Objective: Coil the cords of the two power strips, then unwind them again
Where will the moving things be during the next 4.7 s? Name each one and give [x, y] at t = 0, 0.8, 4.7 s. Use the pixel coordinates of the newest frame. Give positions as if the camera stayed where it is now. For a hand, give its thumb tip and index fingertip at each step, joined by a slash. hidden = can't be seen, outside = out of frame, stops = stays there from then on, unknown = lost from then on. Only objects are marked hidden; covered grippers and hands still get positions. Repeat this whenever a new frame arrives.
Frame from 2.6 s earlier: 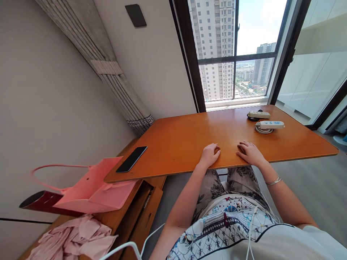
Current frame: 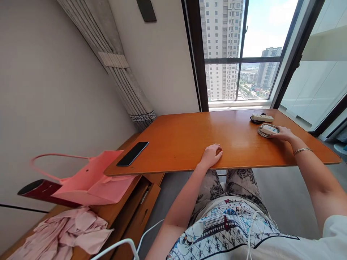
white power strip with blue sockets and white cord: hidden [241, 128] [298, 137]
left hand: [221, 152]/[222, 151] [221, 150]/[217, 138] [174, 131]/[171, 135]

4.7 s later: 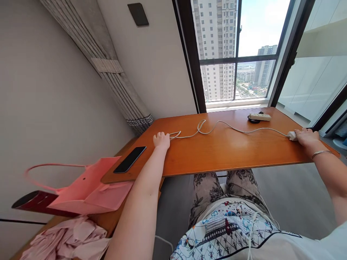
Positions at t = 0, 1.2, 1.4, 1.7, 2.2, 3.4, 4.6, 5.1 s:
white power strip with blue sockets and white cord: [296, 135] [299, 135] [298, 135] [287, 124] stops
cream power strip with black cord: [260, 117] [260, 117] [260, 117] [260, 117] [255, 121] [258, 89] [313, 144] [292, 133]
left hand: [172, 135]/[169, 138] [173, 128]/[164, 126] unknown

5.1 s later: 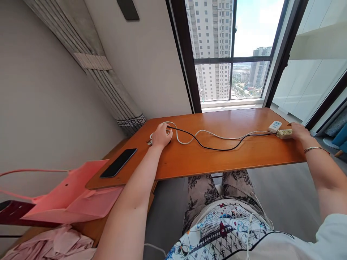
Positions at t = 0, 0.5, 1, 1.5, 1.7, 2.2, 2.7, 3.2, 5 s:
white power strip with blue sockets and white cord: [275, 126] [275, 126] [275, 126] [275, 126] [275, 126] [281, 126] [281, 128] hidden [240, 136]
cream power strip with black cord: [286, 134] [296, 133] [292, 133] [292, 133] [292, 133] [292, 133] [294, 134] [275, 139] [248, 144]
left hand: [170, 130]/[170, 127] [172, 131]/[173, 127] [180, 127]/[181, 119] [206, 149]/[201, 143] [205, 148]/[201, 144] [198, 130]/[195, 132] [202, 105]/[199, 114] [204, 116]/[200, 115] [229, 134]/[228, 135]
right hand: [290, 129]/[287, 125] [266, 130]/[268, 132] [240, 131]/[240, 125] [223, 139]/[224, 132] [222, 140]/[224, 134] [210, 145]/[208, 127] [204, 111]/[201, 112] [202, 68]/[212, 72] [200, 37]/outside

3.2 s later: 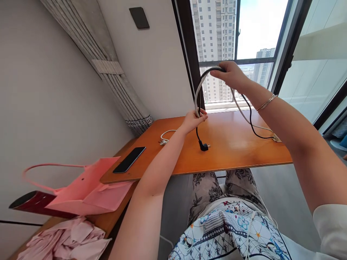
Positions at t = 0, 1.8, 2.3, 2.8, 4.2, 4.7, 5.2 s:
white power strip with blue sockets and white cord: hidden [244, 135] [229, 134] [214, 136] [205, 135] [210, 142] [206, 144]
cream power strip with black cord: [278, 139] [252, 144] [236, 146] [213, 153] [205, 146] [206, 151] [214, 149]
left hand: [209, 117]/[205, 116] [233, 134]/[232, 135] [226, 127]/[223, 132] [213, 127]/[211, 130] [188, 110]/[191, 122] [193, 113]/[194, 123] unknown
right hand: [208, 72]/[217, 75] [207, 44]/[205, 9] unknown

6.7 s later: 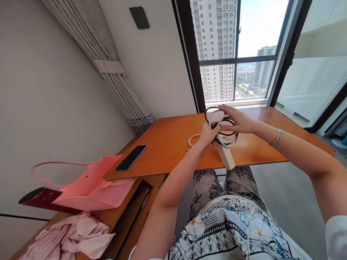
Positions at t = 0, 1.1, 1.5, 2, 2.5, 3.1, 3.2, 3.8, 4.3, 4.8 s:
cream power strip with black cord: [226, 153] [224, 153] [225, 154] [228, 155] [228, 154] [231, 158] [230, 157] [230, 161] [233, 157] [235, 156]
left hand: [222, 127]/[219, 130] [223, 130]/[221, 130] [221, 123]/[219, 122] [222, 122]/[220, 126] [223, 121]/[220, 124] [225, 130]/[233, 115] [224, 127]/[230, 115] [224, 128]/[231, 120] [227, 121]/[227, 113] [226, 123]/[228, 115]
right hand: [221, 128]/[216, 112] [225, 125]/[227, 112] [225, 124]/[227, 112] [229, 126]/[226, 114] [229, 124]/[228, 125] [229, 128]/[227, 131] [228, 126]/[228, 128] [225, 129]/[228, 134] [228, 118]/[230, 126] [233, 108]/[231, 113]

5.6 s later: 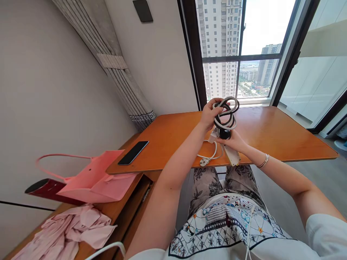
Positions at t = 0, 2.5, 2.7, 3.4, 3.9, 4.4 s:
white power strip with blue sockets and white cord: [214, 136] [185, 145] [183, 144] [166, 133] stops
cream power strip with black cord: [232, 152] [195, 152] [191, 150] [174, 134] stops
left hand: [225, 108]/[223, 102] [198, 169]/[198, 146] [193, 160]/[192, 142] [180, 140]/[170, 133] [193, 137]/[190, 130] [198, 139]/[200, 139]

